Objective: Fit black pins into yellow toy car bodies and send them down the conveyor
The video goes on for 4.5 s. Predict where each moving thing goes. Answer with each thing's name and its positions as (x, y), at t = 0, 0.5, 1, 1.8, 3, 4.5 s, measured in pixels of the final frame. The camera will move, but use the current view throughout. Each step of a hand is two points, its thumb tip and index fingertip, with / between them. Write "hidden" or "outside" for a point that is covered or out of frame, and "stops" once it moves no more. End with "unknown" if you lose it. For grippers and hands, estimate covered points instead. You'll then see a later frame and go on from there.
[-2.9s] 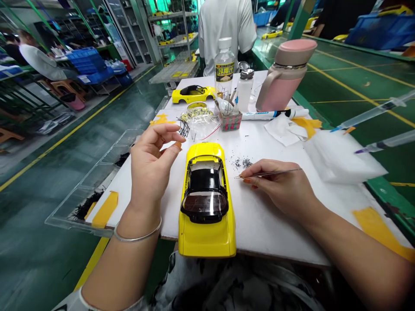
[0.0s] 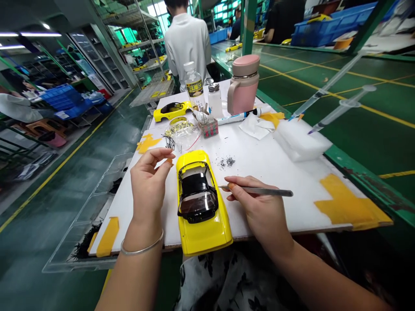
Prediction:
metal tweezers: (255, 190) (255, 189) (268, 192) (256, 210) (262, 205) (261, 206)
right hand: (228, 182)/(224, 179) (228, 181)/(224, 178) (235, 193)/(233, 187) (237, 212)/(234, 214) (240, 207)/(237, 211) (239, 207)/(235, 210)

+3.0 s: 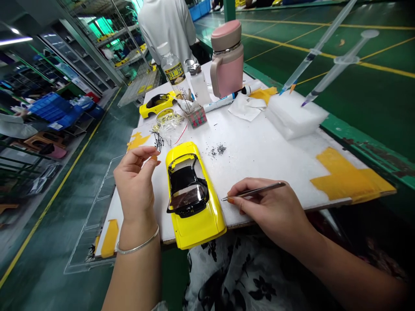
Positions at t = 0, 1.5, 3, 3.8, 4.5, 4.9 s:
metal tweezers: (254, 191) (252, 192) (248, 192) (246, 168) stops
right hand: (231, 196)/(228, 200) (231, 196)/(226, 199) (228, 196)/(222, 198) (217, 170)/(219, 169) stops

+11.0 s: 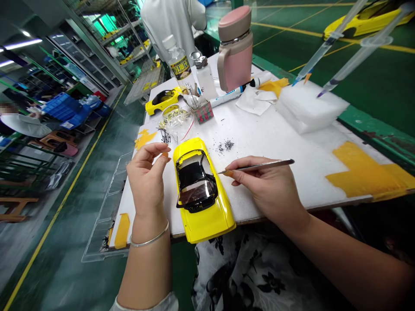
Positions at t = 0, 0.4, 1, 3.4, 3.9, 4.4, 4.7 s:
metal tweezers: (256, 167) (256, 167) (257, 166) hidden hidden (273, 133) (250, 137)
yellow toy car body: hidden hidden hidden hidden hidden (271, 115) (252, 131)

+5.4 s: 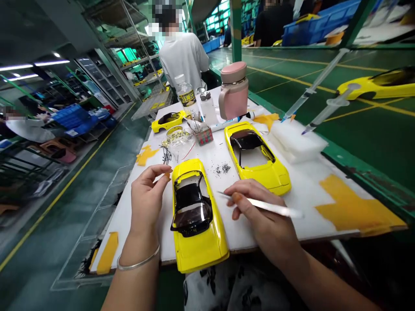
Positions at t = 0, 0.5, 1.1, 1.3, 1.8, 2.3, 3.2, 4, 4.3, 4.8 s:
metal tweezers: (261, 204) (252, 215) (253, 219) (253, 219) (253, 220) (254, 218) (252, 215) (252, 226) (250, 230) (244, 238)
right hand: (236, 191)/(226, 196) (234, 210)/(223, 203) (233, 211)/(221, 206) (234, 212)/(221, 207) (235, 211)/(222, 208) (235, 211)/(222, 207) (233, 208)/(222, 204) (237, 215)/(220, 209) (238, 219)/(221, 212) (240, 230)/(219, 219)

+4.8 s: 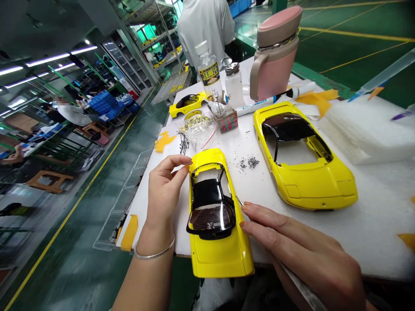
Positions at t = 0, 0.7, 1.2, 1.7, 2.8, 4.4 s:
metal tweezers: (280, 262) (282, 263) (283, 264) (283, 262) (298, 224) (408, 245)
right hand: (272, 247)/(246, 229) (278, 252)/(249, 231) (275, 249)/(248, 231) (274, 247)/(246, 230) (263, 210)/(255, 209) (333, 211)/(316, 200)

